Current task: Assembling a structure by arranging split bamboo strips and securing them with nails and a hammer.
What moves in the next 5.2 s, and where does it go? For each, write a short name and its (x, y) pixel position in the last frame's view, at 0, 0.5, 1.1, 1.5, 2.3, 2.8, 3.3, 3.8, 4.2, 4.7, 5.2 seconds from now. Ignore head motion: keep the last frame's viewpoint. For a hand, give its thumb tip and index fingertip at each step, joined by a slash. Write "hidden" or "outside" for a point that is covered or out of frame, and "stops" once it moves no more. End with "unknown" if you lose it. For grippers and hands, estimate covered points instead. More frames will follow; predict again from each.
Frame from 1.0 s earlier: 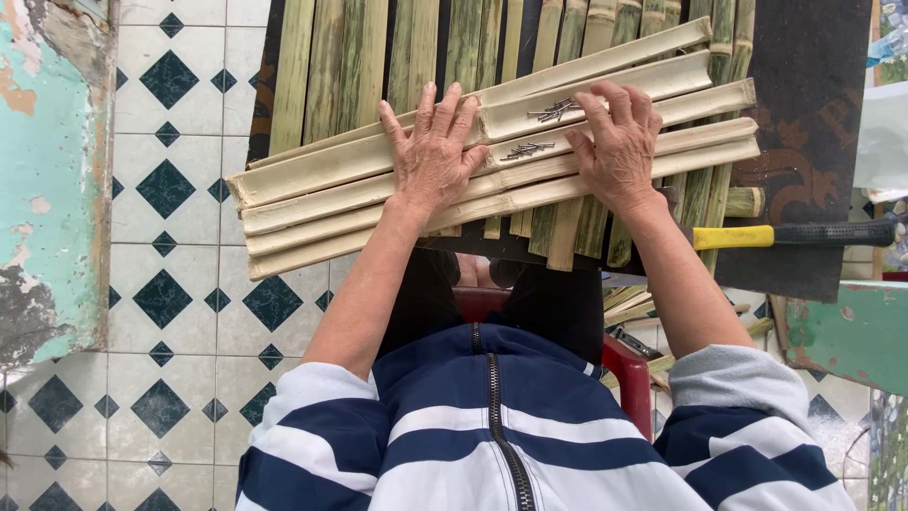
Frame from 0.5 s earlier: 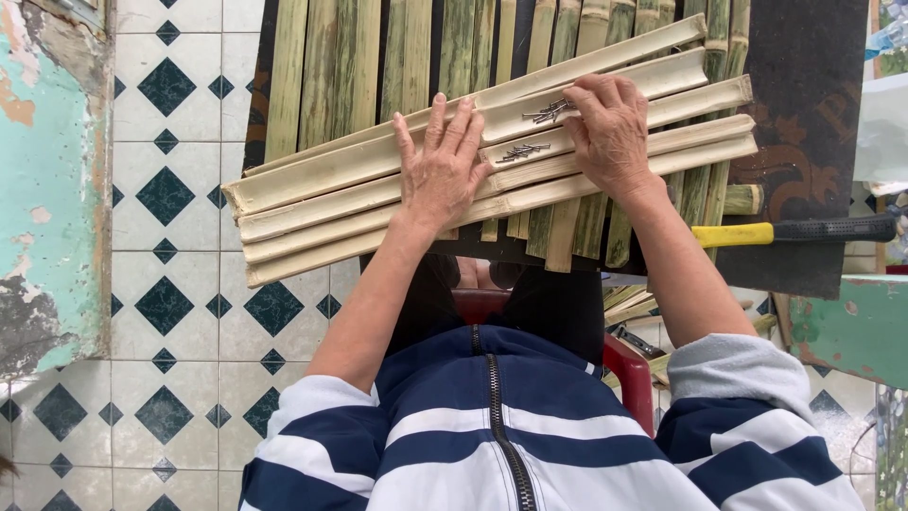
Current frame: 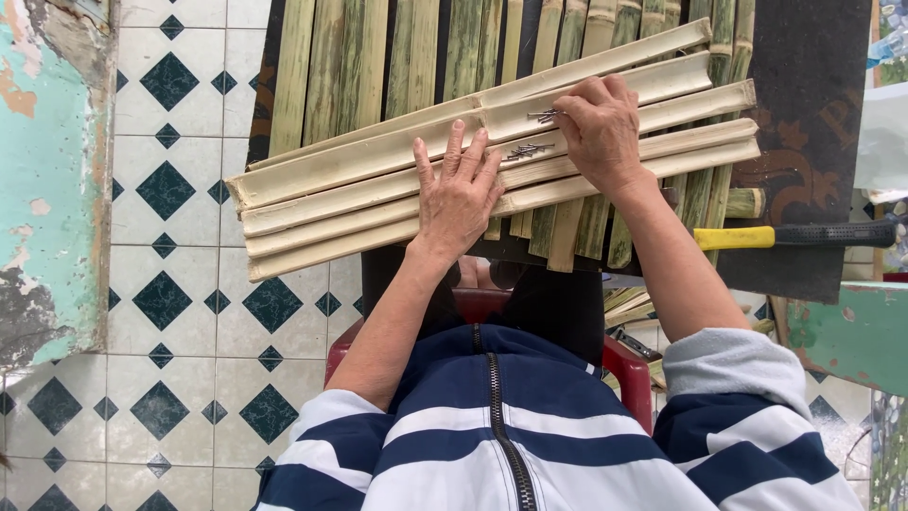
pale split bamboo strip: (506, 203) (506, 203) (506, 203) (506, 203) (506, 205) (505, 208) (562, 190) (503, 47) (481, 54) (484, 67) (484, 67)
left hand: (503, 182)/(501, 152) (484, 174)/(484, 153) (448, 109)/(433, 109) (443, 83)/(430, 75) (451, 240)/(448, 219) (454, 234)/(453, 216) (451, 232)/(452, 197) (410, 73)/(427, 51) (433, 72)/(428, 68) (439, 123)/(429, 137) (450, 221)/(444, 198)
right hand: (556, 111)/(558, 105) (534, 95)/(545, 110) (550, 138)/(562, 143) (551, 155)/(556, 154) (563, 199)/(565, 192) (571, 209)/(564, 189) (580, 202)/(567, 184) (558, 32)/(547, 26) (541, 36)/(536, 53) (575, 130)/(585, 133) (587, 186)/(585, 160)

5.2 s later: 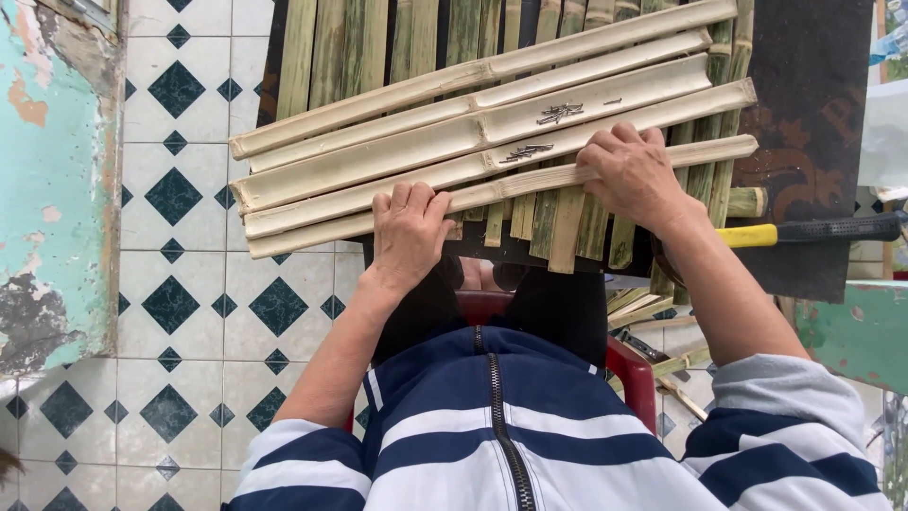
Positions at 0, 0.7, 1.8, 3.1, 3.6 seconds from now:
thin round-tipped bamboo strip: (504, 187) (507, 203) (487, 82) (488, 102) (488, 102)
split bamboo strip holding nails: (499, 159) (499, 159) (499, 159) (504, 178) (505, 195)
left hand: (451, 222)/(445, 199) (450, 220)/(439, 215) (434, 70)/(436, 65) (456, 211)/(450, 185) (456, 204)/(449, 187)
right hand: (588, 187)/(586, 161) (559, 184)/(563, 176) (533, 37)/(533, 31) (588, 176)/(589, 146) (594, 165)/(597, 156)

